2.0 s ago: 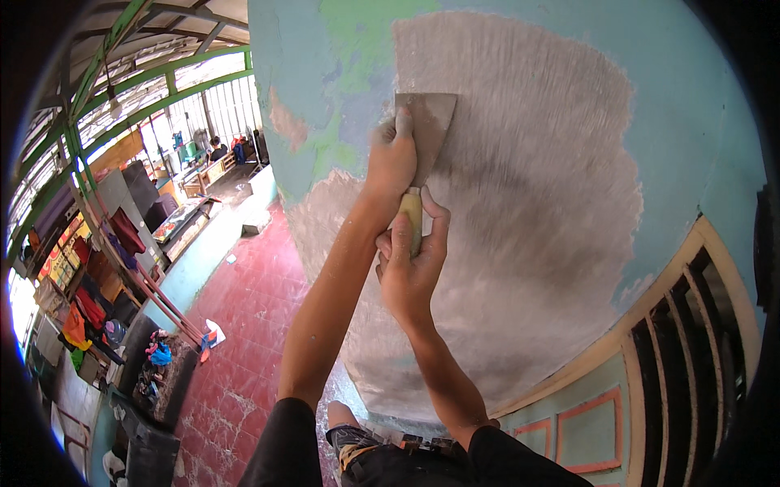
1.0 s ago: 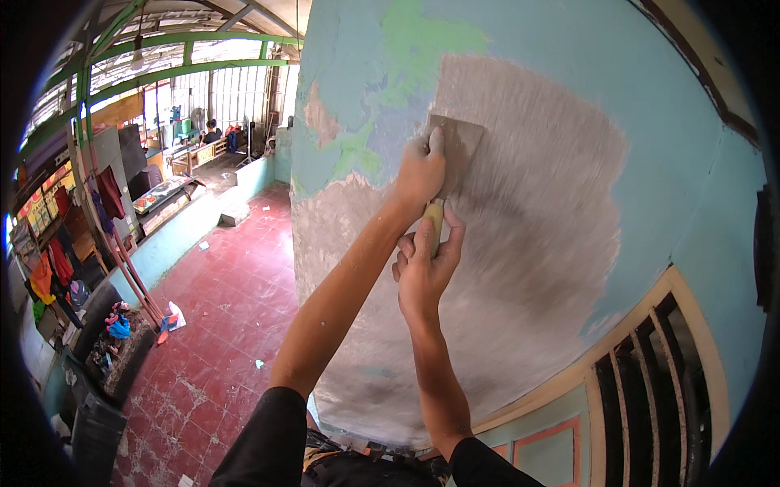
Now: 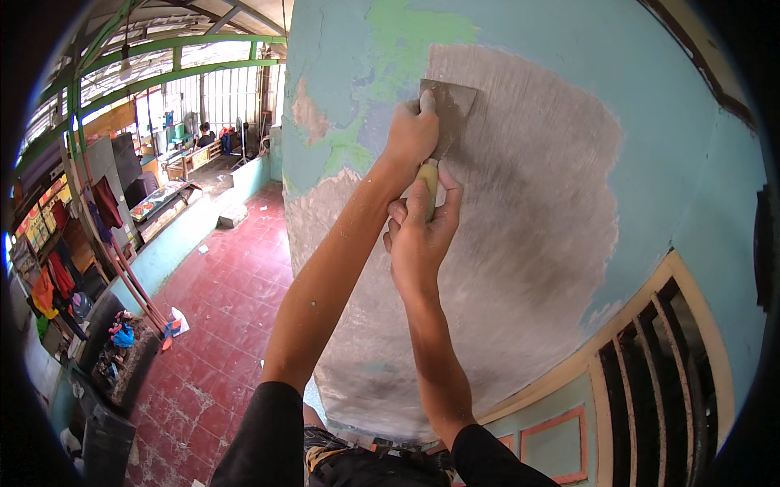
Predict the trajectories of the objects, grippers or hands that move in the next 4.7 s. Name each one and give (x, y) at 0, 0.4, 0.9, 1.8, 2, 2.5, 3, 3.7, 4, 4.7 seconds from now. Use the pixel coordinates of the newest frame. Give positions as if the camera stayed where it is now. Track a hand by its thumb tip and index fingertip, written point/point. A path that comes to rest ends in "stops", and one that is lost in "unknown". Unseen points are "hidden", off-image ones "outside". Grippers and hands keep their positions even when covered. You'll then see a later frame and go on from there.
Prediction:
metal scraper with yellowish handle: (436, 146) (436, 151) (436, 129) (436, 114) (435, 130) (435, 106) (378, 186) (402, 411) (380, 404) (385, 418)
left hand: (427, 92)/(436, 120) (428, 94)/(435, 120) (427, 73)/(433, 99) (429, 58)/(428, 84) (429, 71)/(426, 92) (430, 51)/(430, 79) (354, 142)/(378, 145) (250, 437)/(250, 438) (334, 420)/(334, 398) (371, 425)/(382, 410)
right hand: (419, 182)/(427, 167) (417, 186)/(425, 171) (415, 166)/(424, 151) (417, 151)/(428, 136) (416, 164)/(426, 149) (414, 141)/(418, 133) (374, 241)/(382, 218) (406, 427)/(410, 413) (385, 422)/(384, 412) (394, 432)/(385, 426)

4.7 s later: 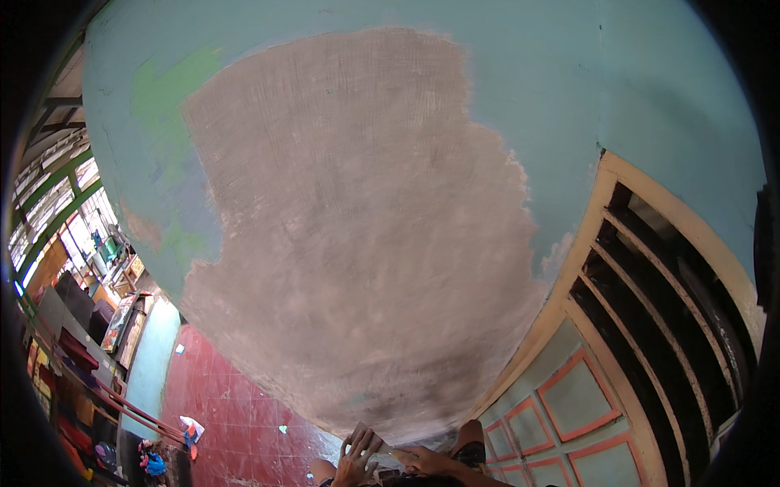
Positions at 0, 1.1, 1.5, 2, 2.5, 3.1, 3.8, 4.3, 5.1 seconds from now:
metal scraper with yellowish handle: (384, 448) (367, 445) (372, 446) (364, 446) (361, 450) (363, 453) (369, 450) stops
left hand: (375, 460)/(377, 443) (352, 427)/(355, 417) (316, 433)/(314, 421) (352, 433)/(356, 424) (340, 435)/(342, 424) (324, 437)/(328, 429) (348, 439)/(356, 431) (350, 442)/(349, 432) (314, 436)/(321, 428)
right hand: (398, 459)/(390, 454) (381, 456)/(373, 447) (392, 466)/(381, 450) (378, 462)/(374, 444) (379, 465)/(373, 452) (381, 467)/(375, 454) (386, 464)/(380, 451) stops

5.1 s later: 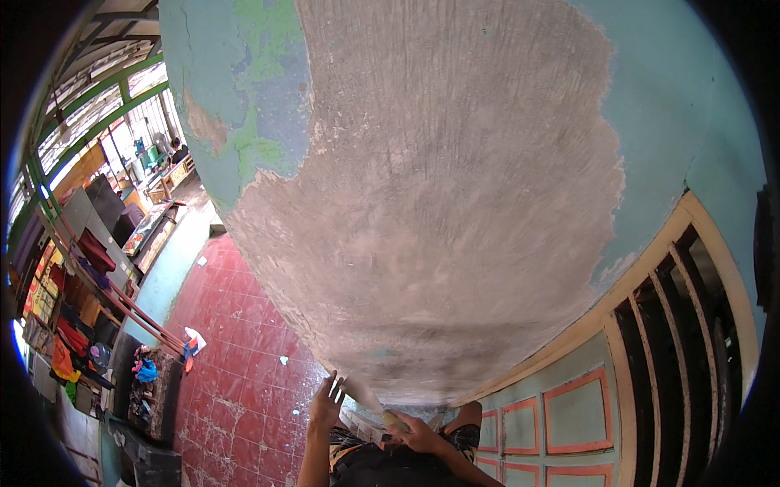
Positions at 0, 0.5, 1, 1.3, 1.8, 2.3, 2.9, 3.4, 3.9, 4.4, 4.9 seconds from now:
metal scraper with yellowish handle: (375, 407) (362, 373) (376, 230) (372, 193) (362, 188) (350, 161) (386, 244) (360, 231) (406, 218) (553, 281) (567, 285)
left hand: (324, 381)/(332, 373) (346, 346)/(358, 339) (365, 166)/(389, 164) (352, 131)/(397, 146) (336, 129)/(380, 157) (329, 109)/(371, 126) (340, 314)/(341, 304) (360, 365)/(361, 360) (381, 397)/(381, 393) (313, 396)/(316, 395) (293, 425)/(290, 422)
right hand: (389, 427)/(387, 412) (377, 408)/(372, 383) (371, 283)/(365, 239) (379, 214)/(385, 167) (373, 233)/(378, 170) (350, 192)/(357, 160) (399, 277)/(395, 247) (371, 261)/(364, 239) (414, 254)/(411, 230) (554, 308)/(557, 290) (555, 309)/(565, 297)

